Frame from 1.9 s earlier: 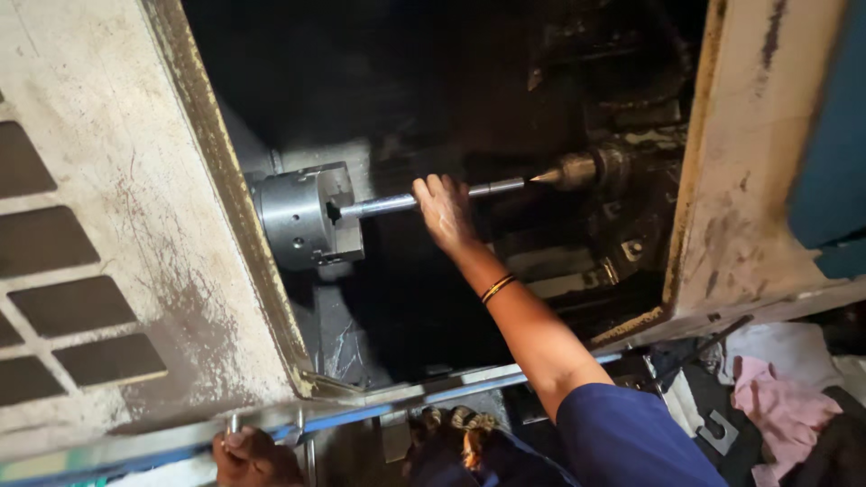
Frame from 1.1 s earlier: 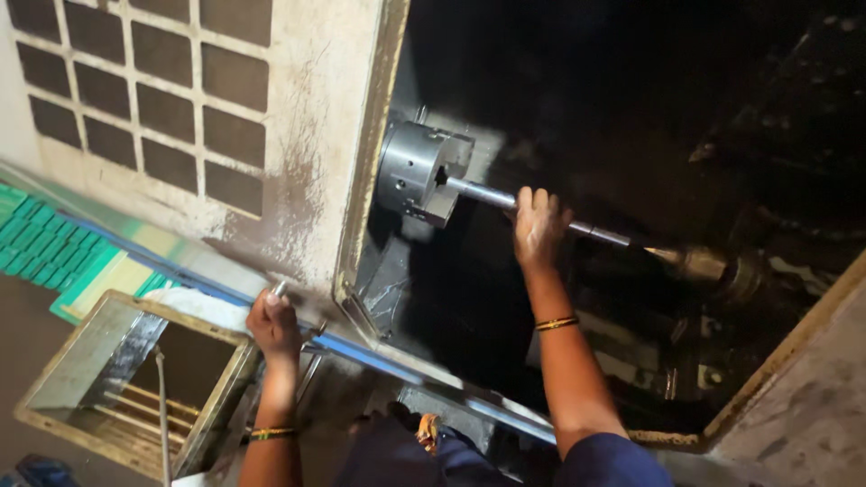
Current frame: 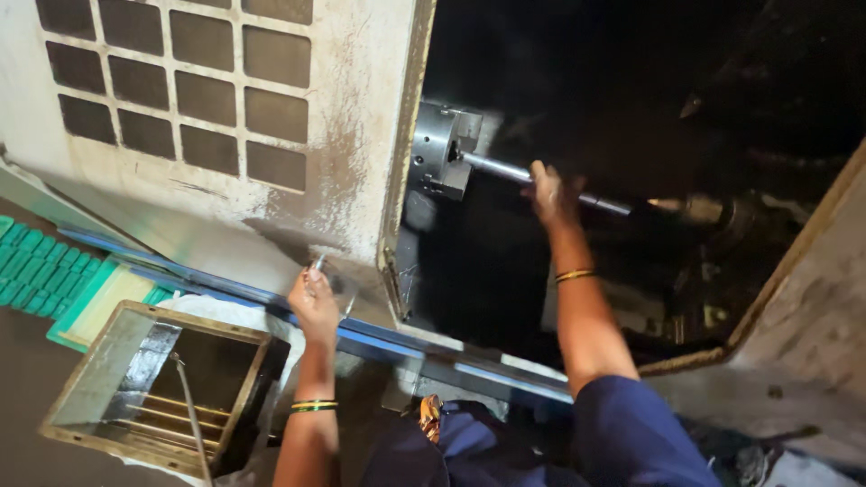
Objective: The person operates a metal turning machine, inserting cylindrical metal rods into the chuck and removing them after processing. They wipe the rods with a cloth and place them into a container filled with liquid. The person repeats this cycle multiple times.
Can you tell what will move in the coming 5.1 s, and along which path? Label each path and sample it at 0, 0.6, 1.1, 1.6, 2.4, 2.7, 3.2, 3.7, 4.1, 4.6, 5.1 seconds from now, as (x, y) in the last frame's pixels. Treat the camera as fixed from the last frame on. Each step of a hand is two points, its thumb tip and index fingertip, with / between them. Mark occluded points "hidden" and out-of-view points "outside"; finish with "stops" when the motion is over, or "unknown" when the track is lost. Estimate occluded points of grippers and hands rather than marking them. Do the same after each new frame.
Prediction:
shiny steel tube: (545, 183) (590, 287) outside outside outside outside outside outside outside hidden hidden
dark metal tube with bright ends: hidden hidden outside outside outside outside outside outside (533, 442) (547, 270) (545, 220)
sliding machine door with grid window: (264, 135) (307, 153) (258, 158) stops
left hand: (314, 268)/(325, 281) (337, 264)/(343, 272) (304, 266)/(309, 255) unknown
right hand: (528, 186)/(532, 174) (549, 289)/(567, 273) (631, 486)/(653, 479) outside outside outside outside outside (535, 469)/(548, 436) (525, 270)/(544, 265) (525, 224)/(541, 204)

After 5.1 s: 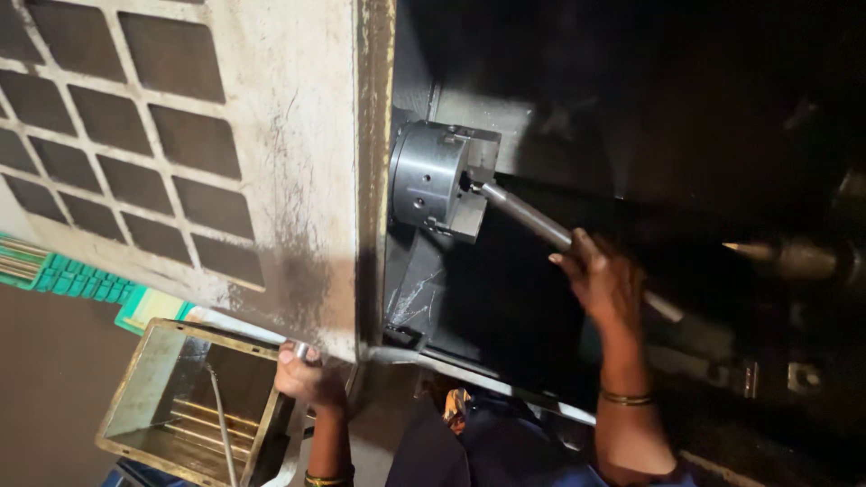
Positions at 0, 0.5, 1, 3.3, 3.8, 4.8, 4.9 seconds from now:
dark metal tube with bright ends: (579, 252) (582, 219) (584, 222) hidden (589, 215) hidden hidden
sliding machine door with grid window: (216, 189) (216, 189) (216, 189) (318, 290) (337, 269) (539, 291) (544, 288)
left hand: (285, 349)/(305, 339) (279, 369)/(306, 355) (286, 371)/(302, 351) (270, 313)/(294, 315) (363, 329)/(379, 331) (624, 395)/(619, 399) (628, 395)/(621, 399)
right hand: (555, 254)/(576, 228) (559, 230)/(575, 198) (560, 232)/(576, 205) unknown

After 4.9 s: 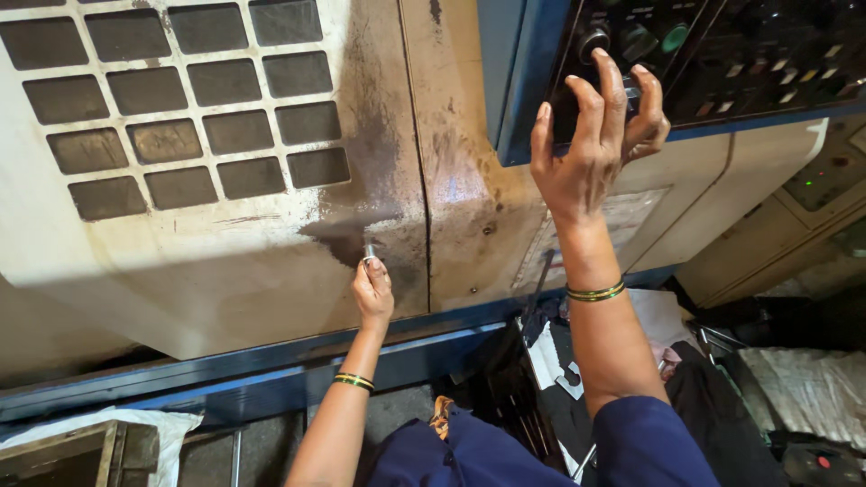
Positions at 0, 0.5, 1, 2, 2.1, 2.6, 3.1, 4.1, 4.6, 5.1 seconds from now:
shiny steel tube: hidden hidden hidden (625, 425) (626, 426) (630, 420) (655, 433) (515, 403) (531, 390) (579, 420)
sliding machine door with grid window: (237, 162) (413, 276) stops
pink cloth: (668, 361) (668, 361) (668, 361) (668, 361) (668, 361) (668, 361) (668, 361) (622, 366) (612, 376) (625, 346)
left hand: (375, 257)/(383, 271) (377, 261)/(384, 275) (368, 265)/(375, 274) (332, 309)/(329, 302) (347, 331)/(333, 318) (432, 405)/(433, 396) (471, 410)/(477, 411) (522, 425)/(515, 426) (537, 421)/(531, 411) (569, 460)/(561, 440)
right hand: (550, 107)/(570, 83) (557, 115)/(571, 94) (608, 164)/(620, 147) (587, 463)/(607, 451) (583, 463)/(607, 448) (592, 455)/(622, 436) (631, 434)/(632, 444) (602, 374)/(640, 349) (652, 391)/(628, 383) (666, 337)/(664, 321)

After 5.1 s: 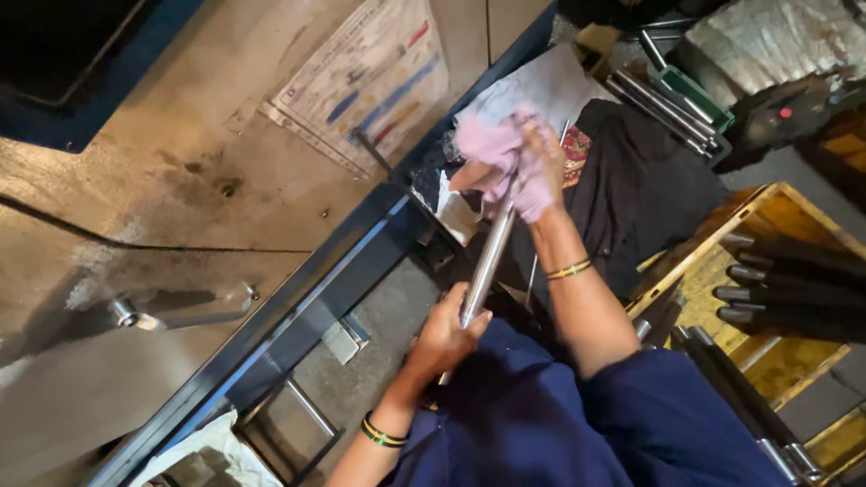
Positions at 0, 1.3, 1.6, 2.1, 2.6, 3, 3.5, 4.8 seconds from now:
shiny steel tube: (484, 271) (338, 312) (319, 305) (366, 337) (367, 340) (354, 349) (275, 359) (121, 336)
pink cloth: (503, 160) (452, 316) (458, 333) (465, 196) stops
dark brown cloth: (606, 196) (606, 196) (606, 196) (606, 196) (590, 218) (595, 227) (556, 277) outside
left hand: (487, 315)/(476, 299) (225, 288)/(270, 309) (363, 285)/(376, 299) (367, 313)/(367, 331) (376, 318)/(377, 335) (364, 329)/(363, 344) (305, 347)/(309, 364) (152, 330)/(155, 331)
right hand: (526, 138)/(525, 110) (443, 335)/(428, 288) (470, 319)/(443, 312) (525, 199)/(543, 177) (553, 297)/(574, 294) (575, 284)/(591, 291) (602, 387)/(613, 374) (369, 390)/(365, 376)

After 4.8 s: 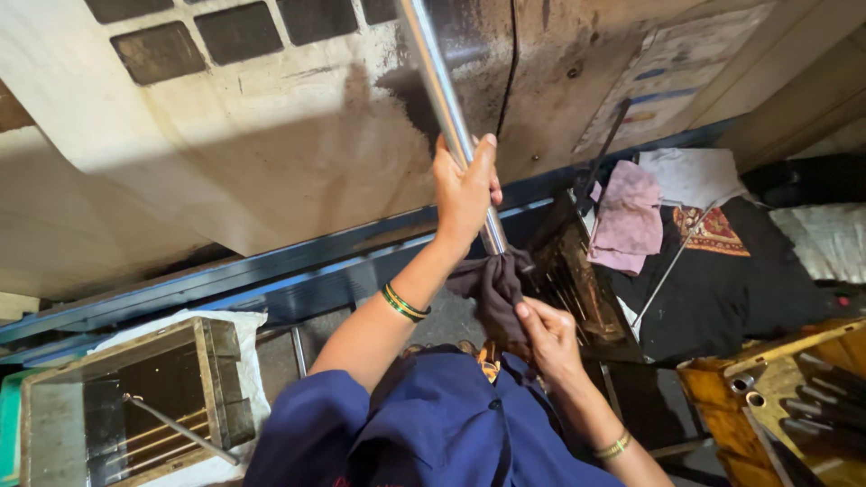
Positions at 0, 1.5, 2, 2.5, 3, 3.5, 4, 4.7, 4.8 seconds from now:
shiny steel tube: (455, 129) (420, 239) (414, 260) (423, 247) (437, 257) (428, 285) (433, 281) (442, 309) (445, 309)
dark brown cloth: (498, 287) (537, 299) (540, 303) (544, 309) (548, 315) (557, 336) (588, 343) (556, 350) (558, 352)
left hand: (489, 134)/(474, 141) (461, 224)/(461, 242) (450, 243)/(455, 257) (435, 243)/(463, 249) (449, 256)/(480, 261) (433, 282)/(466, 286) (438, 281)/(468, 285) (450, 299)/(479, 306) (446, 300)/(476, 306)
right hand: (521, 311)/(510, 303) (534, 285)/(526, 251) unknown

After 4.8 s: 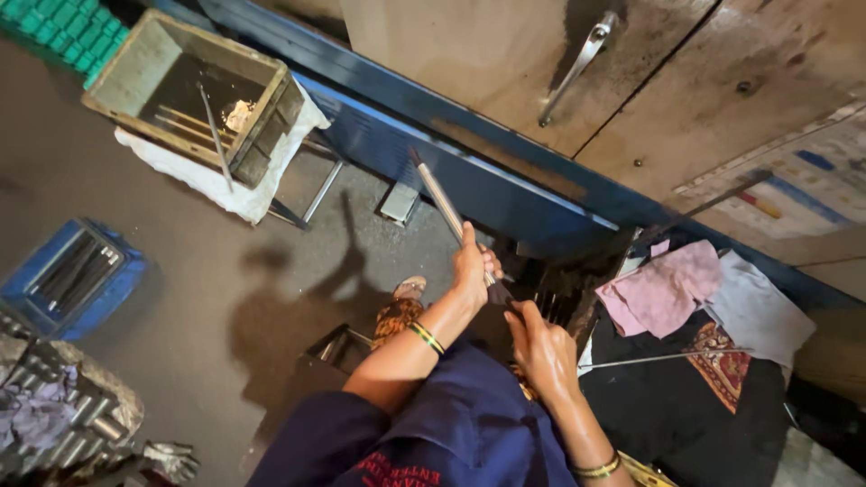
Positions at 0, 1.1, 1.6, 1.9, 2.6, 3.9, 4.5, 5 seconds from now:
shiny steel tube: (455, 223) (440, 205) (416, 201) (415, 168) (628, 266) outside (582, 291) (370, 200)
dark brown cloth: (499, 292) (485, 271) (535, 337) (608, 357) (622, 334) (693, 432) (672, 434) hidden
left hand: (462, 218)/(479, 244) (453, 206)/(466, 231) (425, 189)/(441, 211) (416, 153)/(431, 171) (585, 234)/(688, 277) outside (573, 317)/(546, 328) (387, 215)/(378, 224)
right hand: (510, 315)/(518, 307) (487, 282)/(499, 275) (629, 444)/(630, 421) outside/(696, 471) outside outside (601, 419)/(623, 431) (520, 337)/(533, 329)

